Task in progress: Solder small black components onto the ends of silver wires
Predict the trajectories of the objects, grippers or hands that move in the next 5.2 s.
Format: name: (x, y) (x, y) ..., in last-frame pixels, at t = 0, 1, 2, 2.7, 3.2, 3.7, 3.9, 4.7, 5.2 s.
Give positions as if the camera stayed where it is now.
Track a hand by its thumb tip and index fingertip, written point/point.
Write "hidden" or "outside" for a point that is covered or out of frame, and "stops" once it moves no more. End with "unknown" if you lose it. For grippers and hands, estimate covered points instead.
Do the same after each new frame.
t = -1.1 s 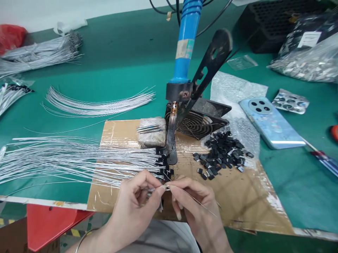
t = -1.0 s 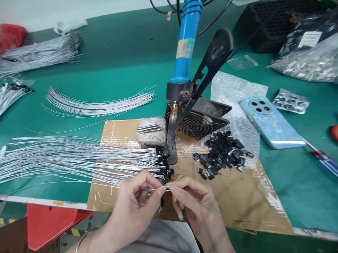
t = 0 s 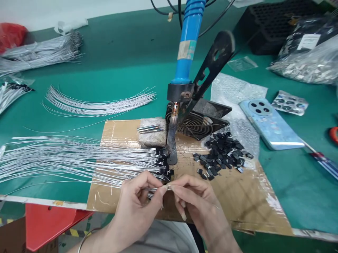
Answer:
thin solder wire: (194, 195) (193, 198) (194, 192) (190, 194) (231, 203) (238, 199) (216, 200) (204, 199) (199, 199)
pair of silver wires: (151, 190) (150, 184) (151, 187) (152, 183) (147, 179) (148, 181) stops
small black component: (168, 187) (167, 180) (169, 185) (168, 180) (201, 170) hidden hidden hidden hidden
small black component: hidden hidden hidden hidden hidden hidden (184, 181) (171, 179) (167, 180)
left hand: (162, 185)/(161, 196) (163, 179)/(161, 190) (161, 185)/(161, 196) (162, 180)/(161, 189) (159, 176)/(159, 179) (160, 177)/(161, 183) (161, 176)/(162, 182) (161, 177)/(161, 183) (162, 179)/(164, 186)
right hand: (174, 186)/(171, 191) (170, 185)/(168, 187) (173, 186)/(171, 192) (173, 184)/(169, 185) (203, 173)/(204, 169) (200, 176)/(205, 172) (187, 182)/(185, 178) (175, 183)/(172, 179) (171, 188)/(166, 178)

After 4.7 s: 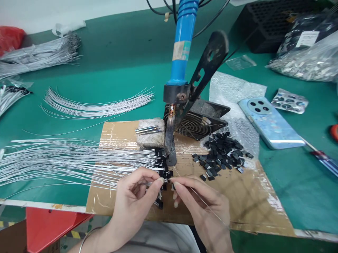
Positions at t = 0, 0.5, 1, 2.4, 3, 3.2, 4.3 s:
thin solder wire: (203, 201) (198, 202) (202, 196) (201, 200) (201, 200) (202, 193) (200, 185)
pair of silver wires: (148, 183) (149, 185) (148, 183) (150, 179) (148, 167) (149, 163) (150, 158)
small black component: (170, 181) (166, 182) (165, 181) (167, 176) (165, 165) (164, 160) (166, 156)
left hand: (159, 180)/(160, 185) (161, 181)/(163, 188) (160, 179)/(160, 186) (163, 177)/(164, 183) (161, 164)/(162, 170) (160, 160)/(161, 164) (161, 156)/(162, 160)
right hand: (174, 185)/(171, 181) (170, 190)/(165, 180) (177, 180)/(175, 180) (190, 180)/(181, 167) (178, 178)/(184, 189) (179, 171)/(184, 183) (180, 165)/(186, 179)

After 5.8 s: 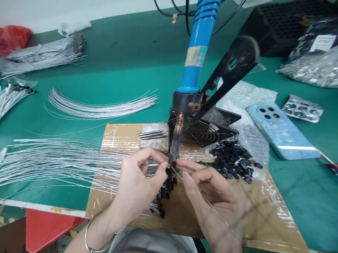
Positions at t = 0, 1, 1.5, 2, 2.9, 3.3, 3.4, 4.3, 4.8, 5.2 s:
right hand: (183, 177)/(188, 190) (182, 175)/(187, 188) (182, 176)/(186, 188) (181, 175)/(185, 186) (180, 177)/(184, 187) (180, 178)/(183, 187) (179, 179)/(183, 187) (179, 178)/(182, 186) stops

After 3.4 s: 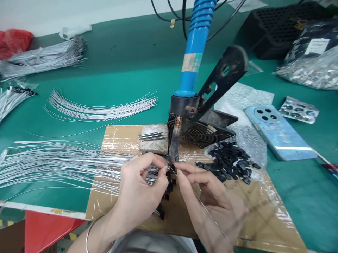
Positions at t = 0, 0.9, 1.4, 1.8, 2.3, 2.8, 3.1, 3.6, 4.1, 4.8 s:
thin solder wire: (201, 202) (200, 203) (201, 204) (201, 204) (201, 204) (200, 207) (203, 209) (203, 214) (225, 200) (245, 196)
pair of silver wires: (153, 169) (153, 169) (153, 169) (153, 169) (153, 169) (151, 174) (149, 185) (150, 194) (137, 193) hidden
small black component: (169, 168) (169, 168) (169, 169) (170, 169) (169, 168) (167, 172) (169, 184) (171, 193) (168, 199) hidden
left hand: (161, 168)/(166, 174) (162, 168)/(166, 174) (164, 167)/(165, 174) (164, 167)/(166, 173) (164, 167)/(167, 173) (163, 170)/(163, 177) (158, 182)/(158, 191) (156, 191)/(158, 199) (144, 184)/(149, 188) (122, 116)/(121, 113)
right hand: (178, 180)/(182, 187) (178, 179)/(181, 186) (178, 178)/(180, 186) (177, 179)/(180, 185) (177, 178)/(180, 185) (179, 179)/(182, 188) (182, 180)/(176, 188) (175, 186)/(175, 202) (239, 190)/(200, 180) (259, 190)/(223, 186)

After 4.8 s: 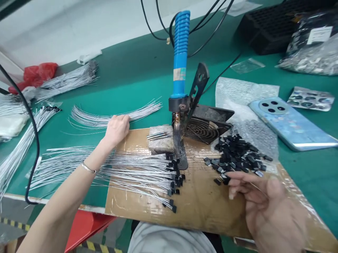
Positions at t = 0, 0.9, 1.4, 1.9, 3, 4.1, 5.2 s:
thin solder wire: (256, 187) (261, 194) (257, 188) (261, 194) (232, 191) (205, 215) (205, 196)
pair of silver wires: (119, 118) (109, 113) (112, 119) (115, 123) (110, 156) (118, 174) (122, 174)
left hand: (132, 121)/(131, 119) (110, 118)/(106, 119) unknown
right hand: (269, 179)/(234, 179) (276, 179)/(235, 182) (263, 173)/(239, 182) (272, 180)/(244, 193) (216, 185)/(210, 192) (180, 202)/(183, 213) (179, 186)/(178, 191)

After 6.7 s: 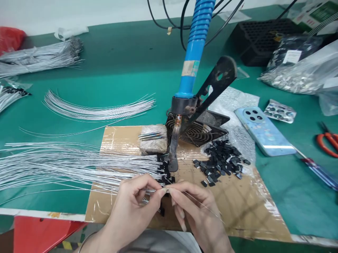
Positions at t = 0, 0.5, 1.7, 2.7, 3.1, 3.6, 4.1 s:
thin solder wire: (195, 200) (195, 199) (195, 201) (196, 201) (197, 199) (201, 196) (198, 200)
small black component: (167, 190) (168, 189) (168, 184) (166, 182) (167, 183) (167, 187) (168, 183)
left hand: (161, 189)/(161, 200) (160, 186)/(160, 197) (159, 185)/(161, 195) (159, 181)/(161, 190) (159, 184)/(162, 191) (160, 187)/(162, 194) (159, 184)/(162, 191)
right hand: (171, 192)/(167, 191) (172, 191)/(166, 187) (172, 185)/(168, 192) (169, 185)/(166, 185) (171, 187)/(168, 188) (172, 188)/(170, 195) (172, 186)/(168, 187)

